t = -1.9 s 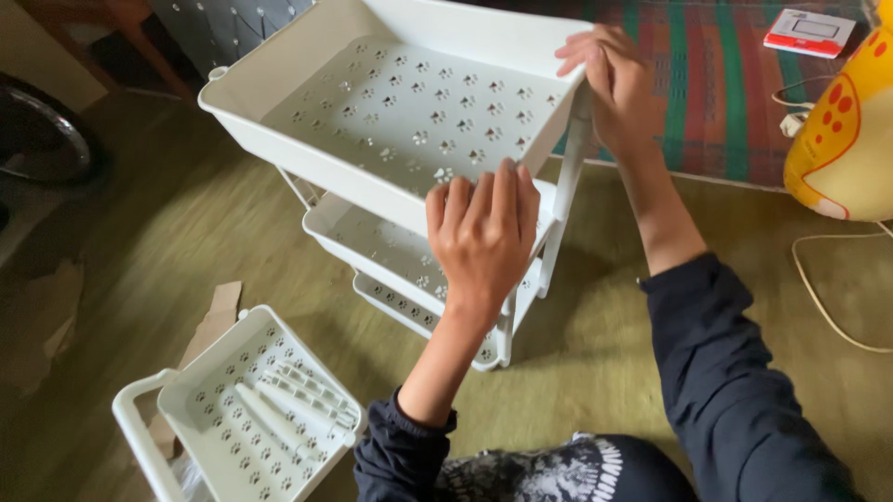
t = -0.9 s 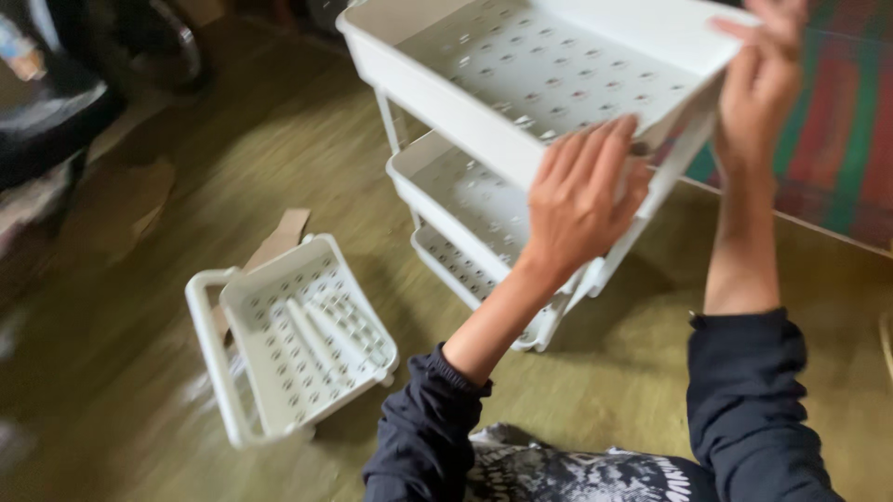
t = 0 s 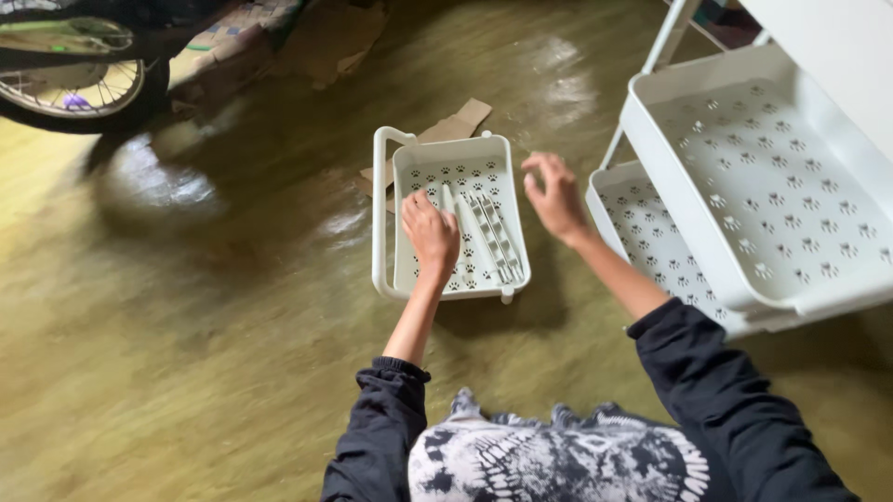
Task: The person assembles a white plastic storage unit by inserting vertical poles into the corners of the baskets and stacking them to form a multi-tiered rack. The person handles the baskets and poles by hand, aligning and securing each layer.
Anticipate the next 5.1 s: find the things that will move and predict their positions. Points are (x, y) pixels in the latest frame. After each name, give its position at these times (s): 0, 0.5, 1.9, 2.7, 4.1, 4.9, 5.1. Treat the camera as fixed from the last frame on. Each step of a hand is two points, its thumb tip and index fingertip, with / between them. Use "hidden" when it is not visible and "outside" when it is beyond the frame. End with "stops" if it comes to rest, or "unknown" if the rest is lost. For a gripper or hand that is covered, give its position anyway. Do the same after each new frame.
white tiered basket rack: (760, 188) (760, 188) (760, 188) (760, 188) (760, 188) (740, 189) (738, 195)
white plastic pole: (502, 237) (502, 237) (622, 140) outside outside outside outside
left hand: (442, 212)/(423, 191) (468, 248)/(456, 239) (627, 155)/(610, 152) outside outside outside outside
right hand: (530, 178)/(529, 169) (495, 252)/(500, 247) (562, 231)/(593, 203) outside outside (823, 288)/(878, 253) (839, 305)/(884, 268)

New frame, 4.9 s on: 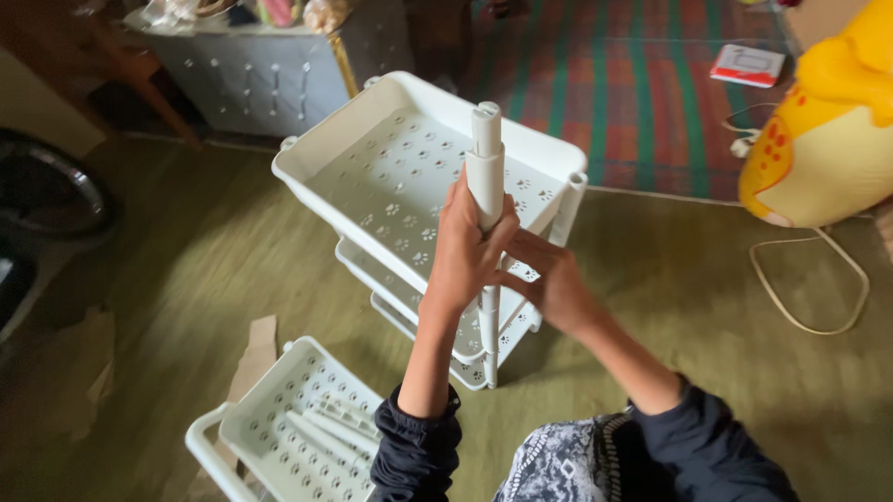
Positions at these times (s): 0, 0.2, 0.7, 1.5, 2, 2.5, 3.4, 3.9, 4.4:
white tiered basket rack: (433, 237) (429, 246) (451, 237) (444, 207) (420, 224) stops
white plastic pole: (487, 188) (456, 202) (434, 200) (320, 157) (272, 138) stops
white plastic pole: (349, 421) (349, 421) (349, 421) (349, 421) (349, 421) (349, 421) (349, 421) (343, 422) (308, 367)
left hand: (511, 214)/(497, 165) (494, 211)/(483, 194) (474, 206)/(457, 184) (401, 238)/(371, 211) (372, 256)/(335, 226) (313, 358)/(264, 341) (361, 464)/(321, 454) (356, 445)/(329, 441) (308, 378)/(275, 374)
right hand: (493, 279)/(489, 244) (512, 275)/(504, 243) (512, 255)/(515, 242) (429, 235)/(435, 219) (382, 223)/(375, 196) (333, 329)/(316, 316) (364, 451)/(355, 419) (359, 433)/(348, 409) (344, 382)/(326, 364)

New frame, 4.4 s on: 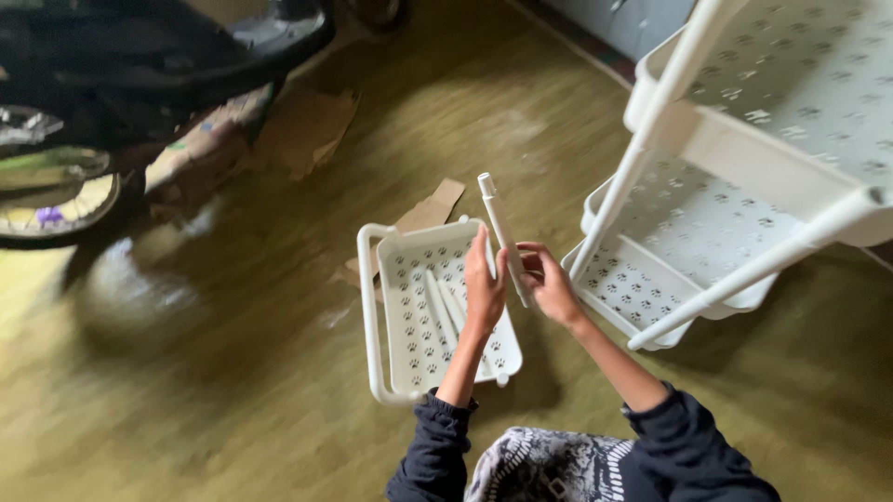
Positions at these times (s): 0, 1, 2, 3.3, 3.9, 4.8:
white tiered basket rack: (746, 174) (746, 174) (746, 174) (746, 174) (746, 174) (807, 188)
white plastic pole: (504, 240) outside outside outside outside (699, 22)
left hand: (504, 249)/(481, 225) outside outside outside (816, 218)/(829, 166) (655, 141)/(591, 93)
right hand: (519, 275)/(516, 249) outside outside (863, 183)/(868, 152) outside (736, 161)/(752, 160)

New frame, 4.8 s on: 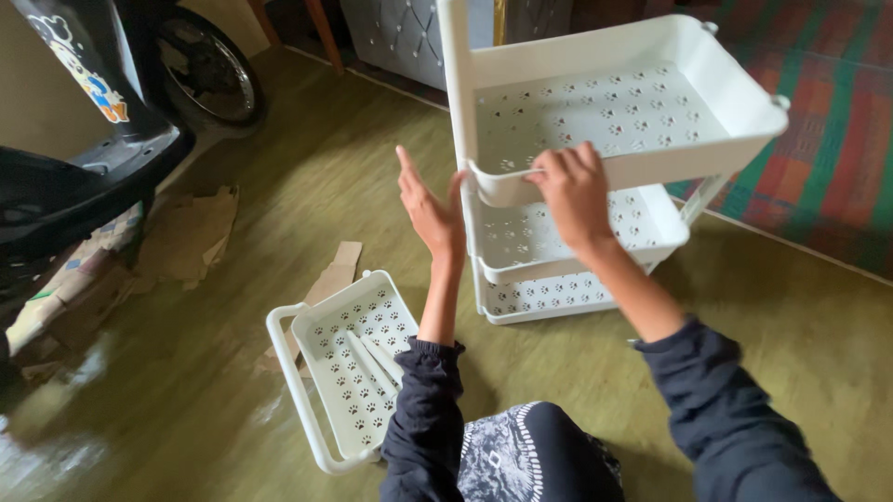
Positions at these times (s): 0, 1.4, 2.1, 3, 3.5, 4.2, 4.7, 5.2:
white tiered basket rack: (593, 174) (566, 192) (590, 187) (562, 207) stops
white plastic pole: hidden (504, 15) hidden (587, 48) stops
white plastic pole: (458, 77) (420, 41) (462, 25) hidden hidden hidden hidden hidden
white plastic pole: (385, 361) (385, 361) (385, 361) (385, 361) (385, 361) (385, 361) (390, 379) (353, 316)
left hand: (463, 174)/(397, 150) (524, 168)/(488, 142) (512, 189)/(497, 157) (458, 228)/(449, 201) (363, 332)/(351, 315) (365, 414)/(352, 406) (375, 398)/(369, 389) (372, 315)/(362, 313)
right hand: (531, 171)/(540, 167) (642, 222)/(654, 214) (524, 215)/(530, 217) (424, 168)/(442, 161) (394, 262)/(381, 256) (410, 398)/(400, 373) (393, 393)/(399, 378) (378, 348)/(381, 319)

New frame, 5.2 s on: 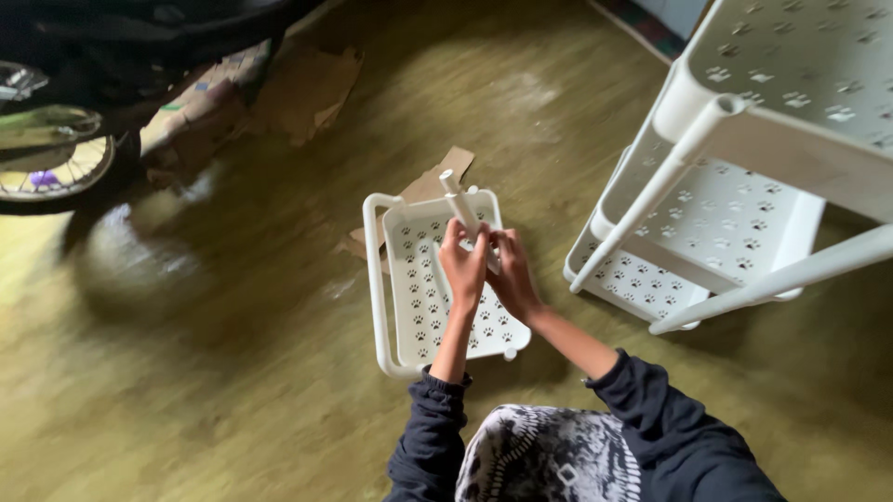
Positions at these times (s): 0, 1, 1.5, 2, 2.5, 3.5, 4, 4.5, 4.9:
white plastic pole: (469, 219) (880, 30) (828, 22) outside outside (799, 38) stops
left hand: (485, 225)/(474, 219) (629, 152)/(639, 124) (641, 128)/(653, 102) outside (841, 11)/outside (502, 173)/(489, 141) (431, 298)/(420, 285) (430, 307)/(422, 299) (433, 296)/(430, 288)
right hand: (476, 260)/(488, 232) (839, 42)/(852, 32) (772, 46)/(797, 31) (764, 69)/(792, 5) (737, 84)/(780, 24) (576, 209)/(588, 187) (473, 310)/(463, 287) (464, 322)/(453, 303) (462, 296)/(460, 269)

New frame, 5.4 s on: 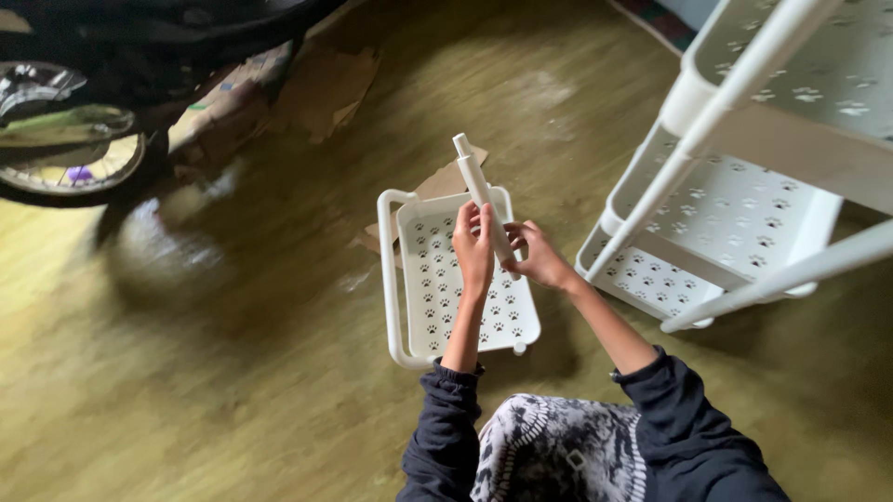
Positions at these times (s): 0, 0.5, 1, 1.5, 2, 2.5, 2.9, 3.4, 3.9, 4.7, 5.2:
white plastic pole: (484, 204) (631, 187) outside outside outside outside outside (839, 276) stops
white basket with handle: (460, 276) (460, 276) (460, 276) (460, 276) (460, 276) (460, 276) (460, 276) (460, 276) (460, 276) (462, 271) (451, 256)
left hand: (489, 209)/(483, 202) (634, 216)/(632, 190) outside outside outside outside outside (615, 212)/(630, 193) (477, 272)/(465, 250) (474, 297)/(449, 278) (473, 290)/(449, 271)
right hand: (503, 265)/(504, 229) (616, 234)/(617, 204) outside outside outside outside outside (721, 238)/(757, 235) (515, 275)/(523, 253) (524, 283)/(532, 284) (525, 275)/(530, 276)

